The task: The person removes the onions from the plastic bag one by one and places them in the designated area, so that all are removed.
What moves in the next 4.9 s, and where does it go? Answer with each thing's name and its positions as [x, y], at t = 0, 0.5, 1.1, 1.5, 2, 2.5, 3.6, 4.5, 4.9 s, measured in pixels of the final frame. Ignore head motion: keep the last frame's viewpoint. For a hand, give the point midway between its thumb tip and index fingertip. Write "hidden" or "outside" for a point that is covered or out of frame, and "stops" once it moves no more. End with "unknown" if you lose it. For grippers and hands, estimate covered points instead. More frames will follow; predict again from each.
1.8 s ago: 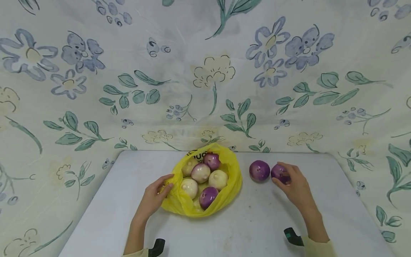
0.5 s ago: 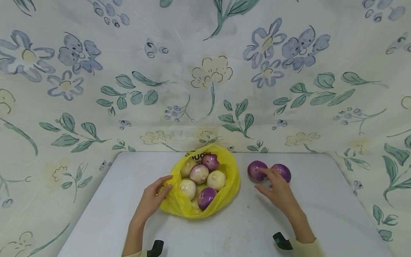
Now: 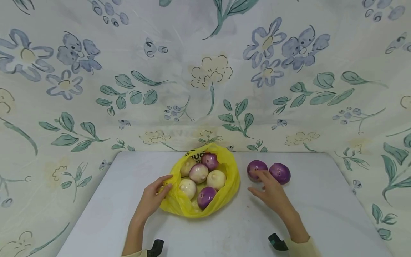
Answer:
right hand: [239, 180] [231, 183] [221, 183] [214, 182] [205, 177] [193, 180] [188, 196] [193, 200] [193, 202]

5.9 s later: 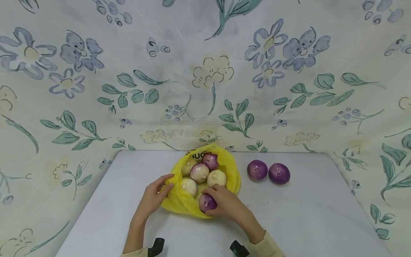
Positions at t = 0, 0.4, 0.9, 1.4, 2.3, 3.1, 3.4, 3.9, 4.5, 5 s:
purple onion: [208, 203] [208, 202] [208, 202] [209, 198] [220, 190] [241, 183] [248, 182] [256, 180] [265, 177] [281, 172]
right hand: [194, 202] [194, 202] [193, 201] [195, 196] [206, 188] [226, 182] [233, 180] [242, 178] [250, 176] [268, 170]

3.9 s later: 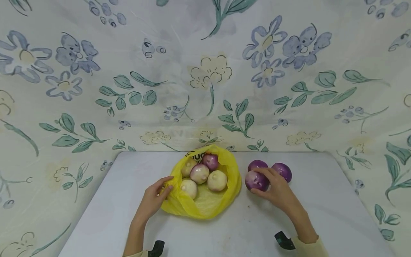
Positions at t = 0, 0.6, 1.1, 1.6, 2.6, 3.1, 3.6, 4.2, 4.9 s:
purple onion: [257, 181] [266, 178] [282, 173] [297, 171] [306, 175] [304, 177] stops
right hand: [242, 179] [251, 177] [269, 171] [282, 168] [293, 171] [290, 173] [288, 174] [288, 175] [290, 172]

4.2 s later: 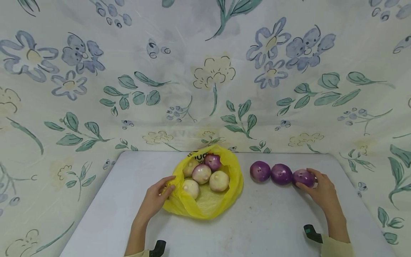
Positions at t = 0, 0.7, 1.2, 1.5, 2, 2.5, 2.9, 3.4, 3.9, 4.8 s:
right hand: [290, 177] [293, 174] [291, 173] [291, 172] [287, 173] [284, 172] [280, 176] [273, 191] [266, 193] [246, 193]

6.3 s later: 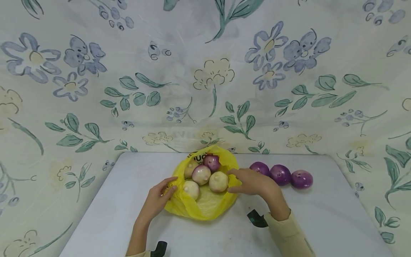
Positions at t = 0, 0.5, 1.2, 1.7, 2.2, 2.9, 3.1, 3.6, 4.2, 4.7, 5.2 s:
right hand: [217, 183] [207, 181] [204, 174] [203, 176] [204, 181] [204, 184] stops

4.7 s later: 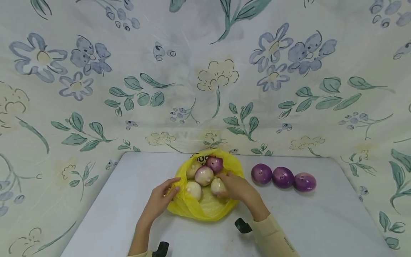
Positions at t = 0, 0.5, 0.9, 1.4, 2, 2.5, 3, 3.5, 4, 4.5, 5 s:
pale white onion: [219, 187] [218, 187] [220, 187] [225, 188] [233, 189] [243, 189] [250, 190] [255, 192] [260, 191] [266, 189] [270, 188]
right hand: [207, 186] [206, 186] [208, 186] [213, 186] [220, 187] [230, 187] [236, 189] [243, 190] [247, 189] [253, 187] [257, 186]

